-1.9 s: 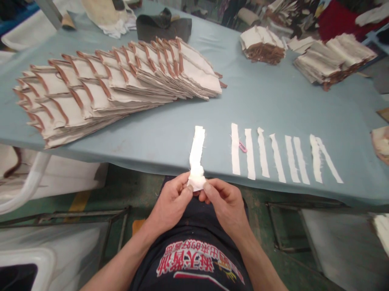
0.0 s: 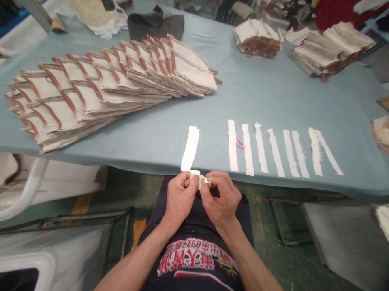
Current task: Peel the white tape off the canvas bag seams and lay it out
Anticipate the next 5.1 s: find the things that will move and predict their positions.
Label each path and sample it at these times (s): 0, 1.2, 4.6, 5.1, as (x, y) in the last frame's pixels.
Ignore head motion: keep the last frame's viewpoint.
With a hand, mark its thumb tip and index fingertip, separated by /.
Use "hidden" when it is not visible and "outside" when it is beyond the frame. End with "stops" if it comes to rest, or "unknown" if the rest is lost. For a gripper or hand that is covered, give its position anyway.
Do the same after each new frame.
bunch of white tape strips: (190, 159) (189, 158) hidden (175, 195)
white tape strip: hidden (205, 167) (211, 127) (210, 127)
right hand: (208, 181)/(205, 186) (214, 163)/(214, 169) (204, 159)/(204, 150) (206, 162)/(204, 157)

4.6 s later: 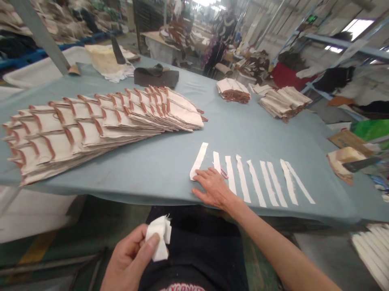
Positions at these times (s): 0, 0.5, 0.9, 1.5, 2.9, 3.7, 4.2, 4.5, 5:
bunch of white tape strips: hidden (161, 232) (164, 202) (189, 181) (184, 226) (198, 248) (223, 240) (228, 224) (236, 251)
white tape strip: hidden hidden hidden hidden hidden (214, 207) (248, 191) (271, 187) (261, 211)
right hand: (193, 190)/(193, 181) (194, 194)/(193, 188) (197, 196)/(194, 189) (208, 178)/(205, 178) (194, 223)/(191, 237) (233, 194)/(232, 208) (282, 159)/(277, 170) (332, 167)/(318, 185) (323, 199)/(301, 212)

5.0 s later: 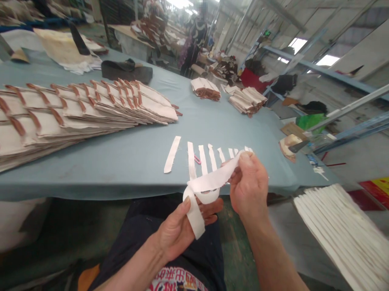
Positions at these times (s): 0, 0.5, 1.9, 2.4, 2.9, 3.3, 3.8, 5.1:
bunch of white tape strips: (194, 206) (186, 203) hidden hidden (147, 225) (144, 223) (158, 221) (171, 213)
white tape strip: (216, 177) (211, 181) (185, 118) (153, 131) (145, 161) (145, 166) stops
left hand: (189, 196)/(212, 195) (191, 193)/(194, 194) unknown
right hand: (241, 152)/(233, 166) (233, 161)/(227, 171) (188, 86)/(190, 98) (148, 121)/(151, 127) (137, 184)/(132, 168) (167, 173)/(161, 167) (174, 215)/(176, 204) (180, 217)/(177, 219)

